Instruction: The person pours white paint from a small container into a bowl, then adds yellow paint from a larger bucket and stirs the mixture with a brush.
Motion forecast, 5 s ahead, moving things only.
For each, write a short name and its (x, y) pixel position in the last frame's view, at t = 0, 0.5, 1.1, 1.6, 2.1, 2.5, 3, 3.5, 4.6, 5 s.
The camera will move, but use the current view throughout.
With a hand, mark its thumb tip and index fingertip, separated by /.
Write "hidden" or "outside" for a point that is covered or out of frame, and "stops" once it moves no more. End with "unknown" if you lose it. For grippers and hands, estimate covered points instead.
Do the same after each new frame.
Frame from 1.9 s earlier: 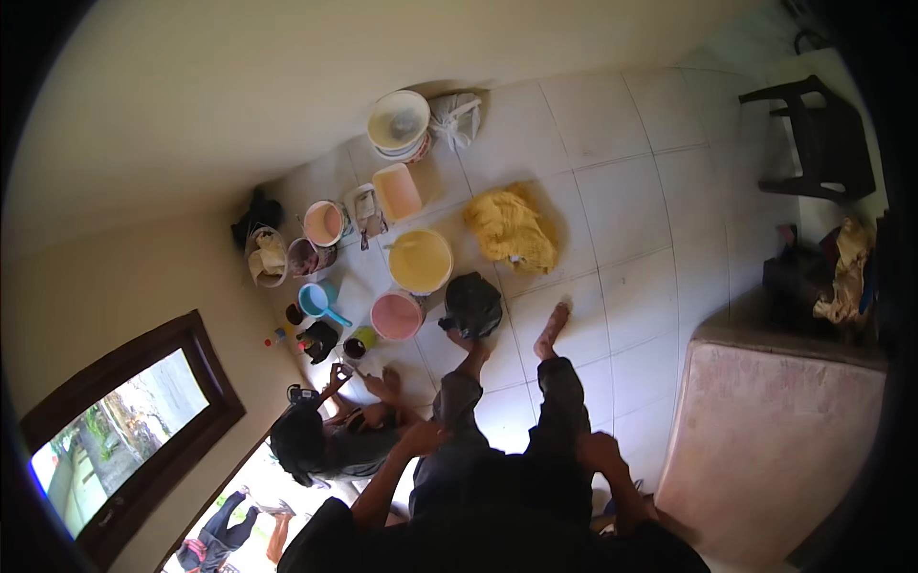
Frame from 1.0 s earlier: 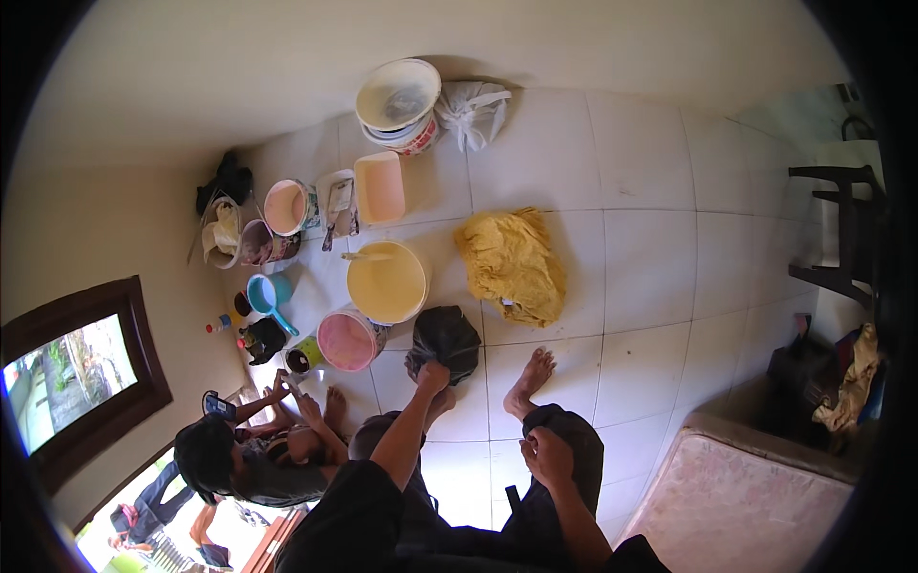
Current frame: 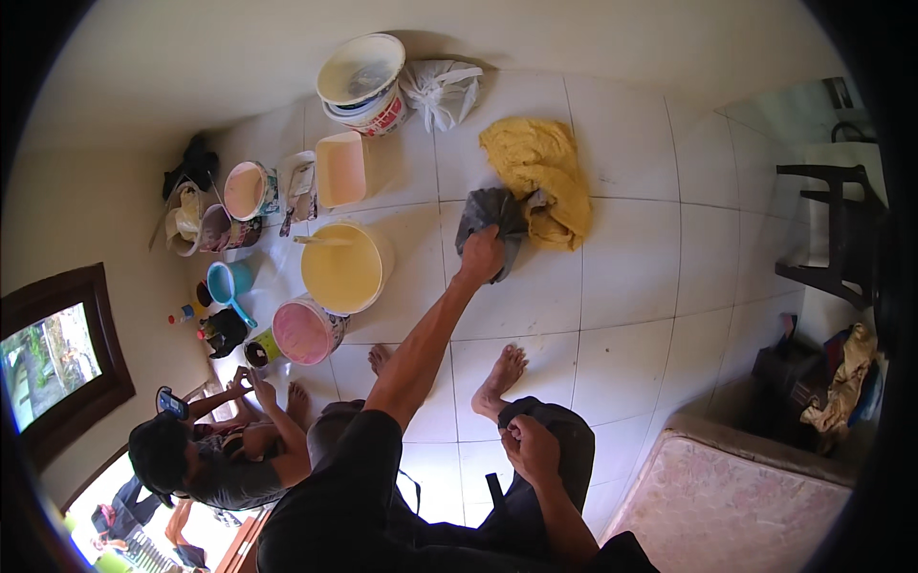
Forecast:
rectangular plastic paint container: (341, 169) (341, 169) (341, 169) (344, 169) (359, 175) stops
round white bowl: (360, 69) (360, 69) (360, 69) (360, 69) (360, 69) (352, 70) (360, 54) (421, 197) (451, 292) (451, 292)
left hand: (496, 240)/(496, 240) (514, 204)/(484, 196) (414, 292)/(395, 292) (416, 323)/(401, 322) (423, 328)/(404, 328) (416, 328)/(397, 329) (419, 327)/(401, 327) (293, 250)/(283, 253) (298, 239)/(300, 243) (303, 241)/(304, 240)
right hand: (505, 432)/(514, 428) (518, 308)/(527, 299) (381, 198)/(388, 199) (373, 185)/(376, 192) (393, 186)/(394, 196) (378, 84)/(413, 83) (397, 58)/(392, 72) (475, 194)/(483, 171) (504, 274)/(520, 275) (497, 254)/(511, 258)

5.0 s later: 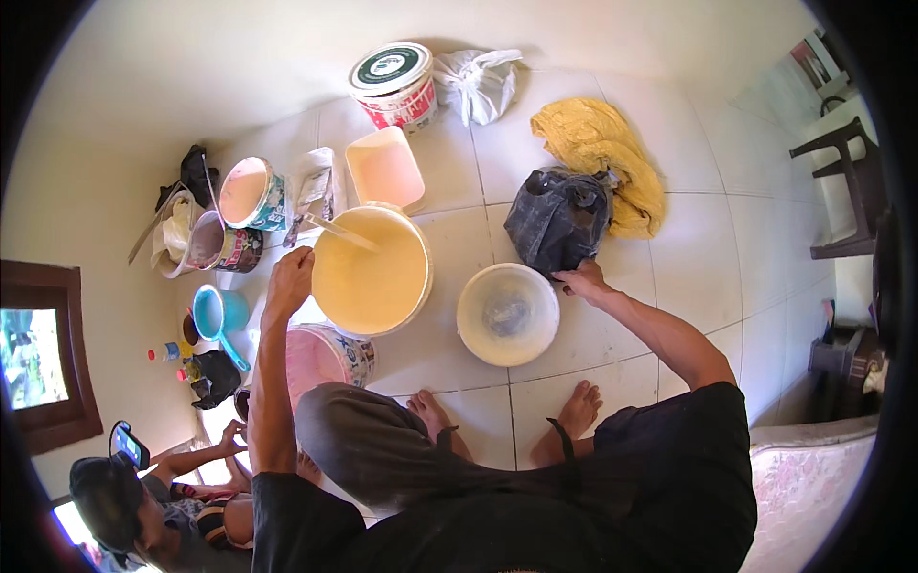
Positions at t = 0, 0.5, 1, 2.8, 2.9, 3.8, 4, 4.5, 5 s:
black plastic bag: (558, 219) (543, 175) (545, 142) stops
rectangular plastic paint container: (384, 169) (384, 169) (384, 169) (530, 219) (541, 237) (575, 282) (578, 277) stops
round white bowl: (508, 314) (508, 314) (508, 314) (508, 314) (508, 314) (514, 300) (515, 293) (510, 280) (512, 276)
left hand: (311, 252)/(313, 253) (313, 250)/(316, 254) (320, 250)/(323, 252) (448, 348)/(432, 348) (453, 353)/(432, 355) (466, 302)/(472, 312) (467, 297)/(476, 308) (464, 289)/(474, 301) (467, 288)/(477, 298)
right hand: (553, 270)/(569, 275) (533, 224)/(548, 232) (527, 195)/(551, 200) (601, 215)/(603, 215) (601, 224)/(601, 224) (627, 261)/(631, 259) (631, 258)/(633, 255) (629, 252)/(628, 249) (626, 248)/(625, 245)

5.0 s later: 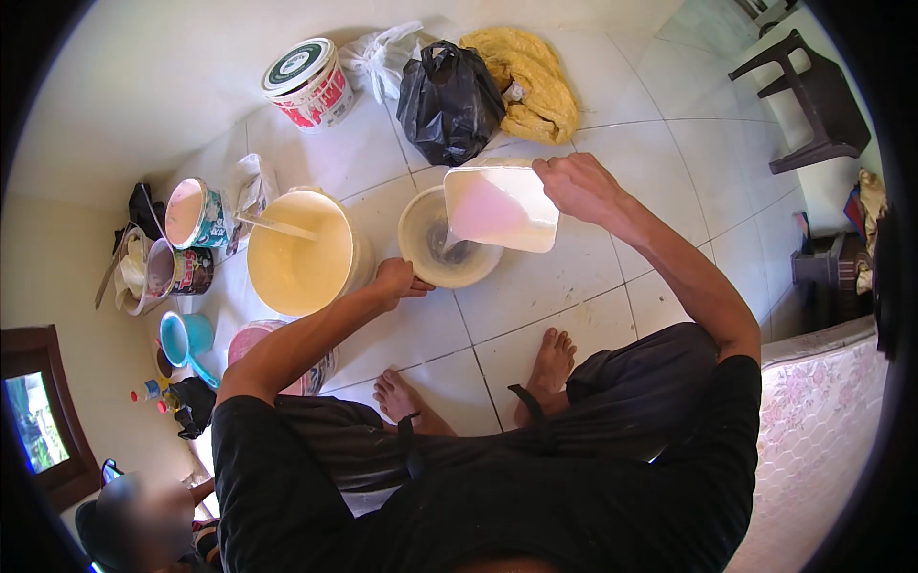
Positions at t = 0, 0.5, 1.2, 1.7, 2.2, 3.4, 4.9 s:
rectangular plastic paint container: (501, 208) (489, 208) (479, 196) (469, 182) (464, 171) (479, 176) (477, 233)
round white bowl: (449, 236) (450, 237) (452, 237) (447, 230) (438, 223) (410, 203) (362, 151)
left hand: (410, 260)/(424, 269) (411, 264)/(426, 271) (414, 263)/(430, 270) (415, 261)/(431, 268) (409, 256)/(426, 262) (398, 247)/(411, 244) (372, 202)/(376, 207)
right hand: (553, 178)/(553, 176) (533, 181)/(535, 177) (509, 196)/(502, 181) (508, 196)/(491, 180) (507, 188)/(493, 172) (540, 162)/(542, 164) (546, 216)/(555, 222)

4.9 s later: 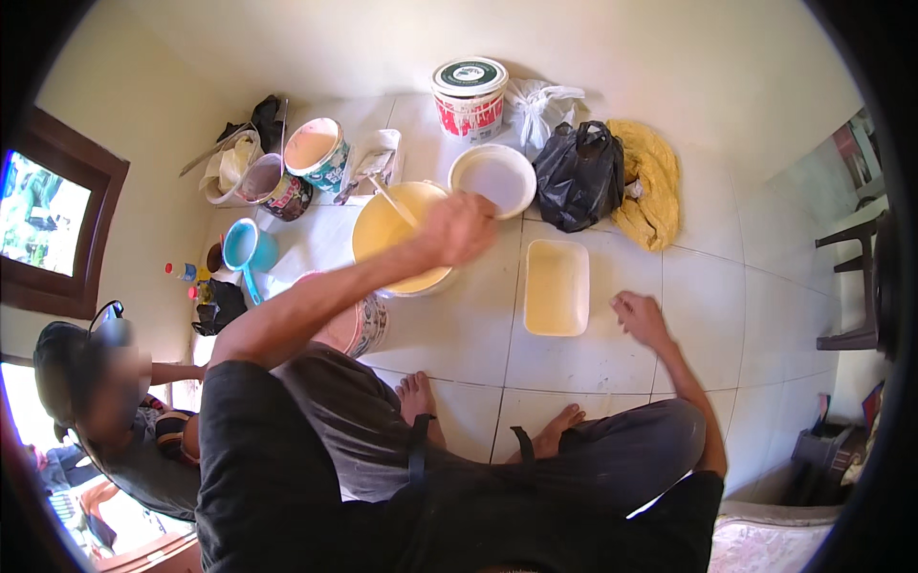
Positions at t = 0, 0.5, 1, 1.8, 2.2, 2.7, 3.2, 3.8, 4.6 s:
large bucket of yellow paint: (404, 238) (396, 239) (418, 234) (453, 254) (471, 259) (488, 264) (493, 267) (483, 258) (472, 258)
paint brush: (393, 202) (393, 202) (393, 202) (504, 250) (525, 255) (504, 247) (525, 263) (525, 283) (509, 264)
left hand: (479, 226)/(479, 231) (347, 230)/(353, 239) (365, 216)/(371, 211) (403, 213)/(407, 207) (442, 208)/(444, 200) (469, 214)/(471, 206) (475, 218)/(473, 208) (454, 207)/(454, 195) (435, 206)/(434, 192)
right hand: (611, 302)/(615, 310) (502, 222)/(512, 209) (495, 214)/(506, 204) (507, 247)/(503, 263) (534, 253)/(541, 251) (546, 260)/(552, 257) (535, 268)/(537, 264) (520, 279)/(529, 279) (506, 264)/(511, 264)

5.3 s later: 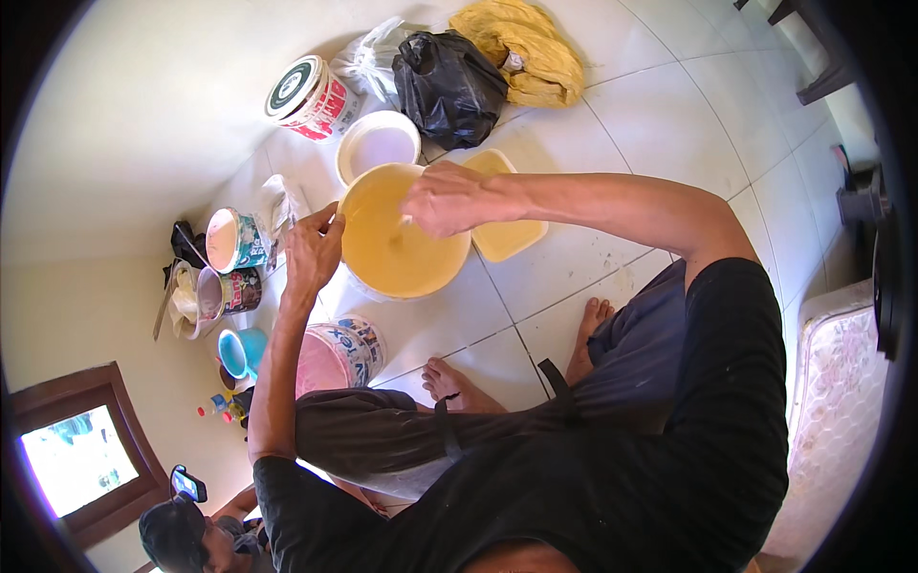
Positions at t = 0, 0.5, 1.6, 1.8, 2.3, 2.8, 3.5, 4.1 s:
paint brush: (404, 222) (406, 242) (410, 242) (415, 206) (409, 207) (415, 218) (431, 215) (433, 237)
right hand: (429, 216)/(438, 212) (427, 228)/(435, 223) (430, 230)/(435, 228) (440, 207)/(445, 204) (437, 211)/(441, 205) (441, 211)/(443, 207) (447, 210)/(446, 207) (446, 222)/(454, 215)

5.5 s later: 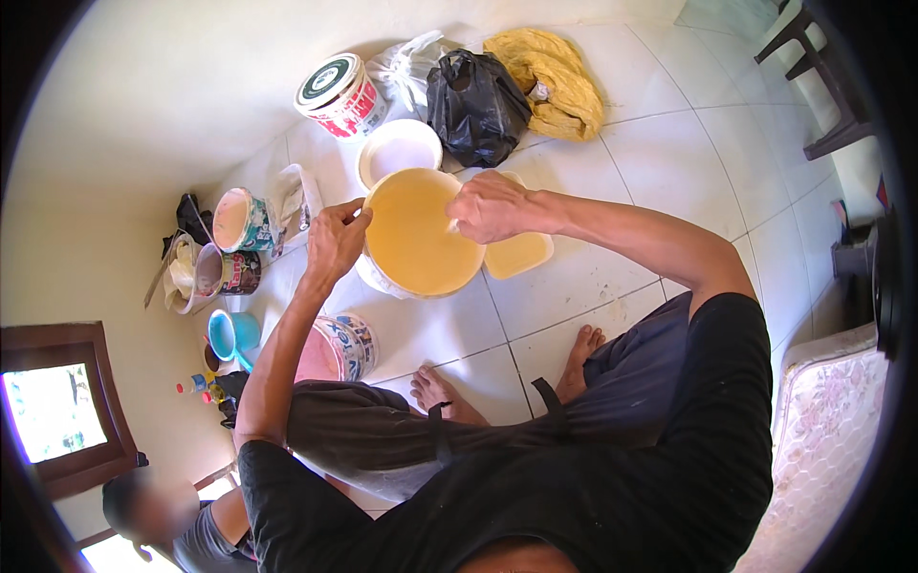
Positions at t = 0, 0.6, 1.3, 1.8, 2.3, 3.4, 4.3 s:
paint brush: (450, 226) (445, 245) (426, 220) (430, 217) (427, 221) (444, 215) (428, 211)
right hand: (466, 221)/(475, 217) (459, 228)/(465, 225) (451, 221)/(460, 218) (454, 218)/(461, 216) (450, 220)/(458, 217) (460, 212)/(468, 211) (449, 212)/(459, 208)

